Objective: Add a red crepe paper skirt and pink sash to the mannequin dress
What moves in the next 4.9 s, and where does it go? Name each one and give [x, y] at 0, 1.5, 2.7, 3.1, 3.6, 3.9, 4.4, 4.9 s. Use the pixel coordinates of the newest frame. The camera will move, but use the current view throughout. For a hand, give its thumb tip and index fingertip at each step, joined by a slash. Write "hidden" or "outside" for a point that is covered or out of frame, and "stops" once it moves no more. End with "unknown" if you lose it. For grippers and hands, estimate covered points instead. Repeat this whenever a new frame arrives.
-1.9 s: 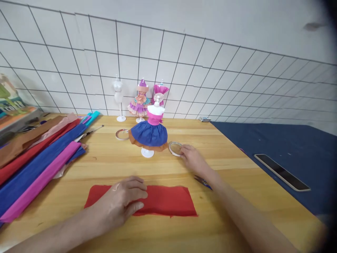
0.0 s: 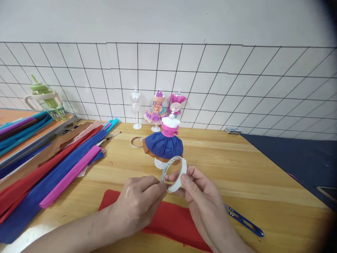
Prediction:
white tape roll: [174, 174] [171, 184] [160, 190] [159, 203] [133, 184] [132, 189] [136, 187] [124, 167]
left hand: [160, 190]/[170, 190] [157, 185]/[153, 191] [143, 179]/[139, 181] [140, 183]/[135, 185] [122, 180]/[119, 185] [125, 183]/[123, 189] [128, 183]/[128, 187] [108, 172]/[106, 177]
right hand: [182, 173]/[175, 178] [179, 201]/[170, 205] [177, 201]/[170, 203] [180, 213]/[172, 223] [149, 198]/[142, 185] [136, 201]/[130, 202] [151, 188]/[133, 193] [142, 184]/[138, 182]

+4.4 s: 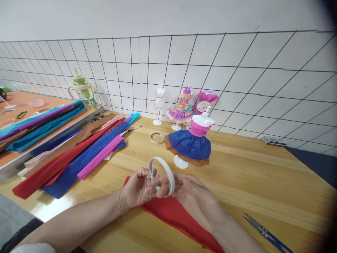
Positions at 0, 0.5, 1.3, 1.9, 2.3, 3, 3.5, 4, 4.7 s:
red crepe paper strip: [171, 214] [171, 214] [188, 245] [221, 222] [225, 226] [195, 241] [195, 245] [193, 238] [219, 233]
white tape roll: [162, 177] [150, 157] [153, 181] [163, 188] [166, 186] [166, 183] [166, 183] [164, 179] [158, 174]
left hand: [151, 173]/[151, 177] [135, 159]/[134, 163] [145, 190]/[144, 193] [156, 194]/[156, 197] [157, 191]/[159, 196] [156, 189]/[158, 196] [157, 194]/[159, 198] [154, 186]/[153, 193] [152, 180]/[149, 188]
right hand: [183, 181]/[162, 182] [165, 176]/[160, 174] [161, 207]/[155, 205] [165, 194]/[167, 202] [167, 198]/[165, 202] [168, 197]/[177, 211] [168, 198]/[171, 210] [167, 198]/[167, 205] [159, 212]/[156, 221]

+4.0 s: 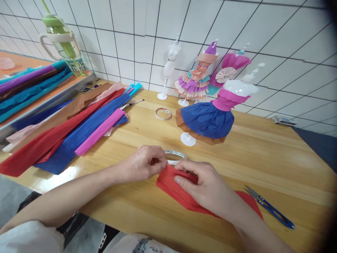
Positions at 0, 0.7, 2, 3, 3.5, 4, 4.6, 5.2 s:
red crepe paper strip: [196, 204] [223, 202] [175, 220] [203, 201] [218, 203] [237, 205] [216, 212] [213, 206]
white tape roll: [174, 157] [168, 152] [175, 155] [197, 157] [178, 148] [178, 151] [187, 152] [184, 155]
left hand: [163, 164]/[163, 170] [162, 159]/[157, 166] [165, 160]/[158, 163] [198, 163]/[186, 163] [177, 158]/[169, 159] [179, 191]/[169, 162] [176, 177]/[177, 160] [183, 154]/[174, 160]
right hand: [178, 176]/[178, 182] [169, 189]/[167, 196] [261, 223]/[257, 225] [258, 196]/[255, 192] [175, 182]/[172, 189] [188, 180]/[184, 184] [183, 175]/[184, 176] [186, 178]/[191, 176]

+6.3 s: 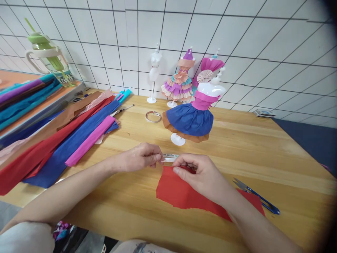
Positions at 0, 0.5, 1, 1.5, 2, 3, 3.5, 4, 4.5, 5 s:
red crepe paper strip: [204, 202] [201, 198] [217, 194] [218, 195] [192, 196] [178, 165] [203, 189] [239, 199] [237, 206] [221, 211]
white tape roll: [170, 158] [170, 158] [167, 154] [167, 155] [166, 155] [148, 139] [149, 141] [170, 149] [179, 159] [196, 170]
left hand: [163, 157]/[160, 165] [164, 160]/[161, 165] [159, 159]/[153, 162] [158, 160]/[157, 162] [157, 159]/[154, 162] [141, 139]/[137, 143] [145, 141]/[140, 144] [164, 152]/[156, 157] [189, 173]/[183, 182] [195, 174]/[186, 183]
right hand: [174, 169]/[176, 175] [172, 165]/[176, 171] [165, 163]/[161, 167] [167, 163]/[165, 168] [176, 149]/[165, 167] [197, 173]/[208, 173] [224, 197]/[230, 203] [255, 202]/[259, 194] [240, 197]/[230, 186] [227, 195]/[216, 186]

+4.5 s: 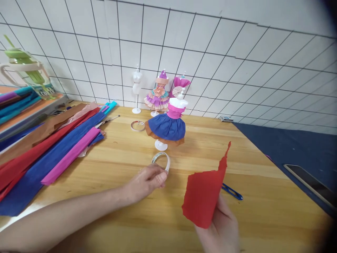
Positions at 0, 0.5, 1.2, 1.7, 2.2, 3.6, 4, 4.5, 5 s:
red crepe paper strip: [208, 197] [196, 203] [196, 202] [193, 198] [187, 190] [186, 183] [173, 179] [183, 186] [185, 203]
white tape roll: [161, 163] [173, 170] [175, 171] [172, 170] [172, 168] [160, 151] [153, 149] [159, 154] [151, 153]
left hand: [168, 173]/[166, 184] [172, 173]/[167, 184] [176, 177]/[173, 185] [171, 170]/[168, 181] [165, 165]/[165, 181] [154, 163]/[154, 172] [145, 164]/[143, 174] [141, 167]/[140, 180] [135, 160]/[134, 172]
right hand: [209, 189]/[202, 181] [199, 189]/[192, 183] [196, 188]/[187, 179] [194, 182]/[187, 177] [192, 177]/[187, 176] [220, 204]/[226, 199] [173, 172]/[168, 170] [179, 176]/[167, 175] unknown

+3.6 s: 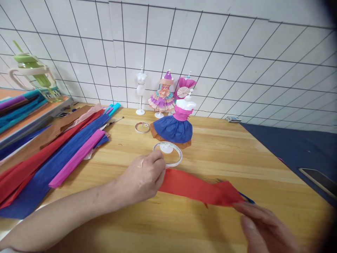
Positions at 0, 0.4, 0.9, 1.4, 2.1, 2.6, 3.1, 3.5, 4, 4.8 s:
red crepe paper strip: [196, 188] [182, 185] [194, 193] [199, 214] [182, 196] [175, 182] [169, 181] [167, 179] [169, 180] [165, 179]
white tape roll: [167, 155] [160, 153] [169, 159] [160, 157] [160, 147] [163, 150] [163, 150] [164, 149] [162, 148] [162, 148]
left hand: [161, 168]/[161, 177] [152, 169]/[150, 179] [150, 173]/[149, 186] [143, 165]/[142, 178] [149, 162]/[153, 165] [147, 160]/[157, 164] [147, 159]/[158, 163] [149, 163]/[159, 165] [147, 168]/[159, 166] [156, 162]/[157, 166]
right hand: [233, 211]/[239, 206] [182, 177]/[177, 174] [189, 182]/[176, 180] unknown

